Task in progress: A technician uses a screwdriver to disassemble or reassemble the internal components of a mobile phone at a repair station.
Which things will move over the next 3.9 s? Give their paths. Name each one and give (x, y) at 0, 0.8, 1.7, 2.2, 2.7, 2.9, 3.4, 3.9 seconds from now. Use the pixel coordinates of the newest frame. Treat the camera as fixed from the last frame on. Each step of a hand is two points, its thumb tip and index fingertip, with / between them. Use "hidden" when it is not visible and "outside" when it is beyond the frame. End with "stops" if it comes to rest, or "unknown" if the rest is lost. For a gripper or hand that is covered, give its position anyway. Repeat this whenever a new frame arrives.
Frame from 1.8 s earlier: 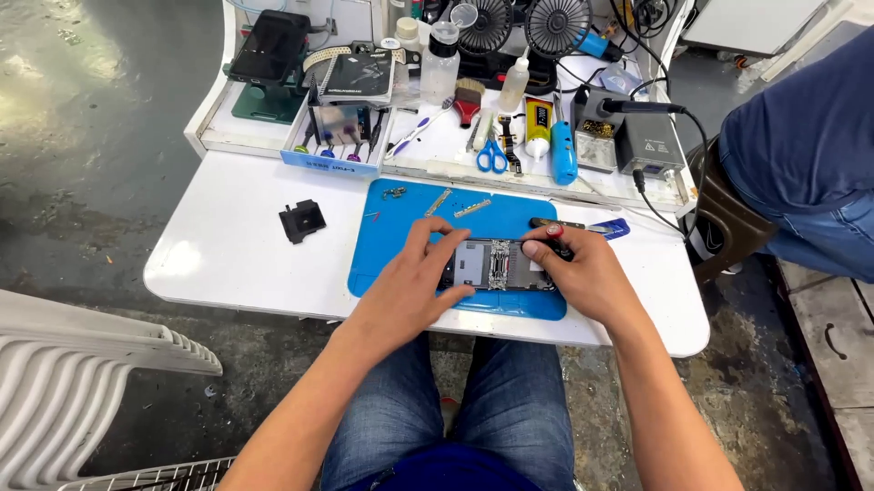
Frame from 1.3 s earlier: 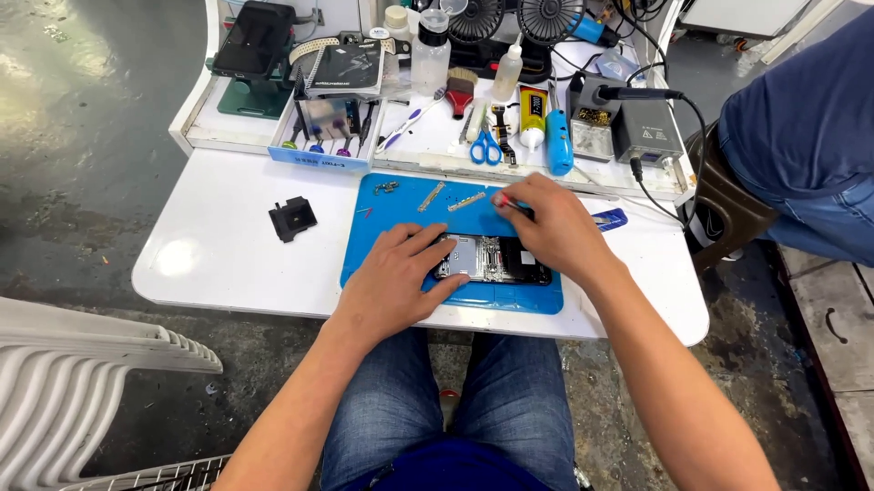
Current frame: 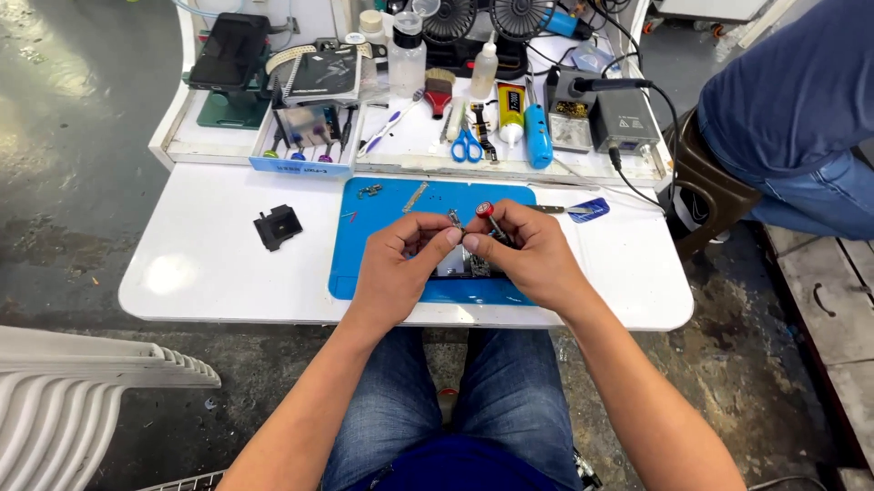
red-capped screwdriver: (496, 225) (502, 254) (538, 242) (527, 249) (533, 250) (516, 265) (507, 262) (556, 236)
thin metal bracket strip: (457, 229) (471, 251) (489, 253) (483, 263) (475, 255) stops
left hand: (458, 231)/(458, 223) (467, 253)/(466, 241) (487, 273)/(490, 243) (479, 267)/(487, 241) (472, 258)/(476, 225) (471, 260)/(473, 218) (468, 261)/(469, 220) (477, 238)/(490, 220)
right hand: (465, 239)/(468, 228) (476, 261)/(479, 248) (498, 243)/(497, 231) (492, 249)/(492, 237) (499, 251)/(501, 226) (479, 285)/(482, 231) (479, 285)/(478, 225) (530, 227)/(526, 219)

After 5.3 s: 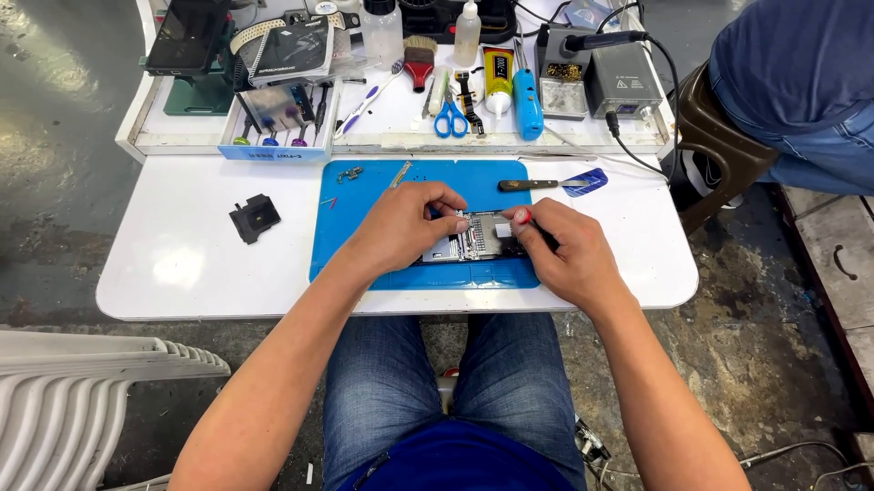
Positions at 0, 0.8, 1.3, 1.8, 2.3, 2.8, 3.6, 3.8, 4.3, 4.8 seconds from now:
red-capped screwdriver: (537, 228) (522, 261) (512, 278) (507, 279) (515, 266) (507, 279) stops
left hand: (461, 224)/(463, 206) (472, 223)/(475, 207) (468, 225)/(470, 209) (466, 225)/(469, 208) (468, 225)/(467, 208) (470, 222)/(469, 207) (460, 245)/(468, 233) (461, 246)/(471, 232) (466, 250)/(472, 239) (465, 254)/(472, 240)
right hand: (516, 218)/(507, 223) (508, 250)/(494, 236) (491, 265)/(478, 260) (490, 269)/(475, 261) (505, 255)/(493, 241) (492, 271)/(480, 261) (495, 278)/(477, 263) (493, 277)/(476, 263) (495, 277)/(476, 263) (496, 272)/(477, 254)

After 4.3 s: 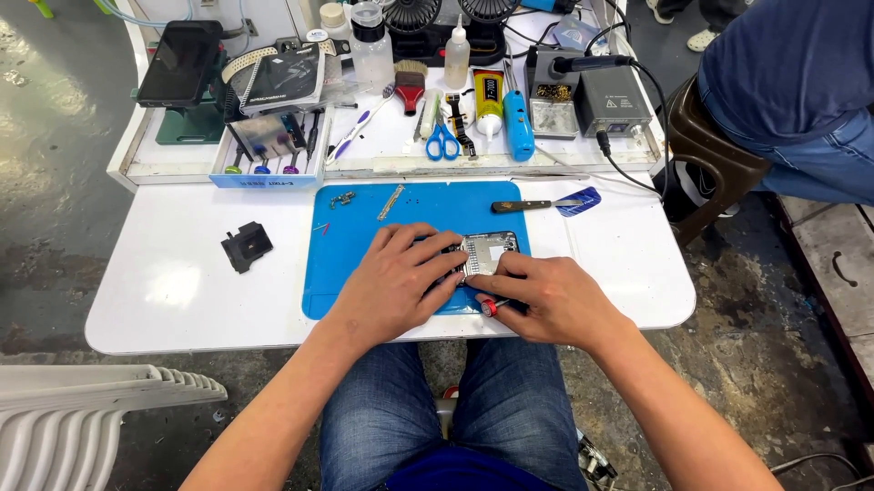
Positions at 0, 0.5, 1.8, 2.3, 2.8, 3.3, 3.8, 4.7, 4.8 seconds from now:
right hand: (489, 300)/(470, 286) (490, 295)/(471, 277) (495, 282)/(479, 274) (494, 282)/(479, 276) (494, 285)/(479, 281) (492, 294)/(477, 291) (495, 293)/(477, 289) (496, 297)/(471, 282) (498, 299)/(473, 284)

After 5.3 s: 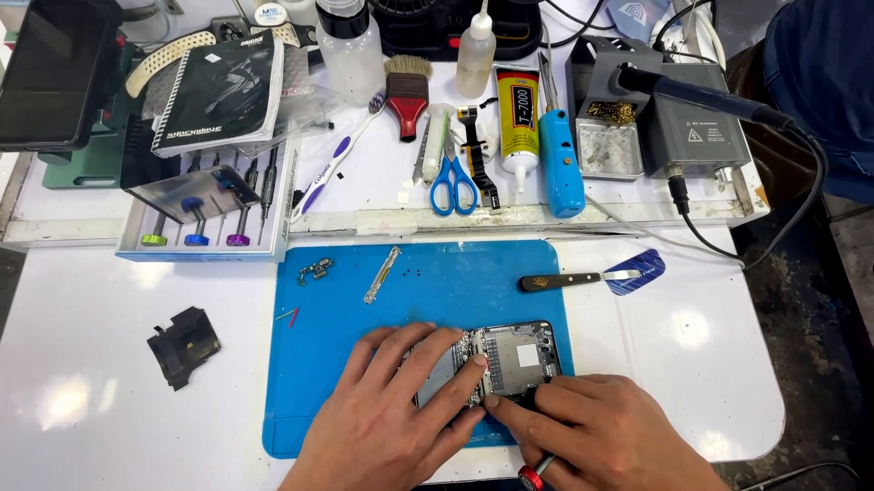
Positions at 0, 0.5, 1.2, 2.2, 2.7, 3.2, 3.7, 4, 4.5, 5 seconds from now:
red-capped screwdriver: (542, 465) (543, 467) (546, 461) (522, 450) (732, 384) (470, 223) (453, 222) (458, 221) (522, 292) (512, 300)
left hand: (486, 416)/(482, 362) (479, 413)/(474, 364) (469, 418)/(469, 360) (462, 415)/(470, 385) (473, 423)/(477, 379) (469, 441)/(471, 394) (471, 441)/(475, 399) (473, 443)/(479, 400) (471, 443)/(472, 408) (470, 440)/(472, 407)
right hand: (530, 436)/(496, 400) (529, 438)/(493, 402) (532, 428)/(495, 394) (531, 421)/(486, 394) (747, 390)/(688, 309) (443, 243)/(489, 122) (428, 238)/(459, 150) (435, 235)/(471, 151) (496, 309)/(552, 216) (494, 317)/(543, 233)

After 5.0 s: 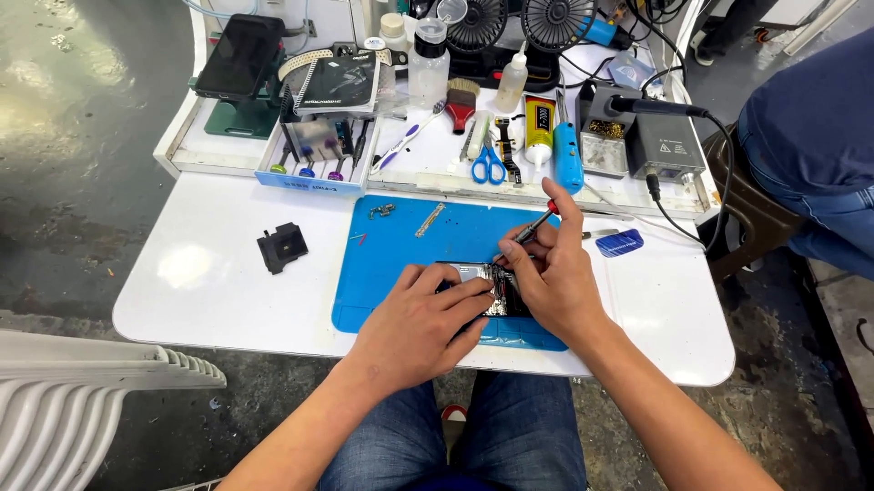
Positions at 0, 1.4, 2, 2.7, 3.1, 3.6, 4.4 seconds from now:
red-capped screwdriver: (526, 232) (505, 248) (505, 246) (511, 205) (479, 189) (488, 191) (534, 278)
right hand: (512, 244)/(550, 184) (505, 238)/(495, 206) (500, 241)/(496, 208) (491, 216)/(530, 153) (464, 204)/(490, 138) (473, 202)/(506, 138) (518, 286)/(566, 228)

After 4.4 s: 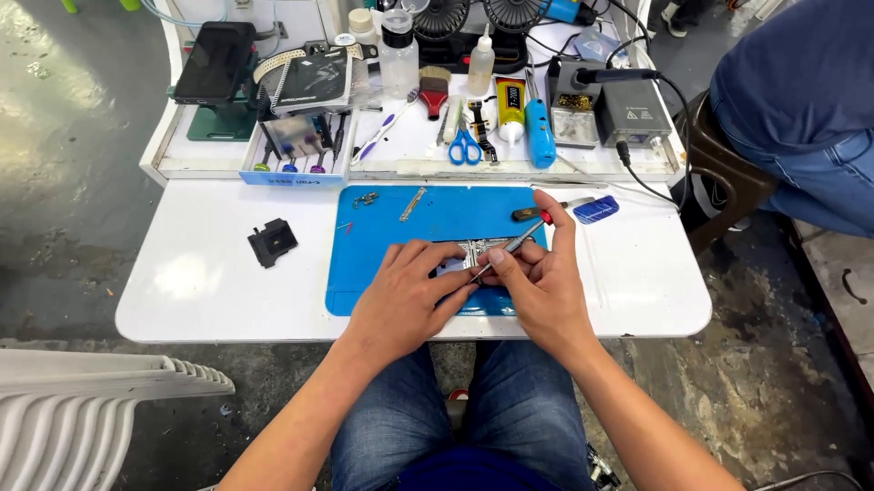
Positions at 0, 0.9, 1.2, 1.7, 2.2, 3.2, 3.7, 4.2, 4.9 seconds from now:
red-capped screwdriver: (511, 247) (511, 248) (513, 250) (496, 265) (487, 259) (499, 269) (557, 239) (546, 241) (574, 234)
thin metal bracket strip: (412, 205) (412, 205) (412, 205) (412, 205) (412, 205) (412, 205) (412, 205) (414, 199) (461, 219)
left hand: (471, 288)/(471, 280) (473, 292)/(473, 277) (471, 295)/(471, 275) (468, 293)/(469, 276) (464, 293)/(469, 276) (471, 296)/(473, 280) (392, 219)/(394, 215) (410, 206)/(396, 221) (456, 222)/(461, 224)
right hand: (496, 255)/(537, 196) (500, 253)/(543, 196) (503, 255)/(541, 196) (491, 275)/(489, 227) (479, 260)/(467, 234) (481, 281)/(488, 228) (546, 245)/(590, 187) (536, 248)/(573, 189) (564, 237)/(596, 185)

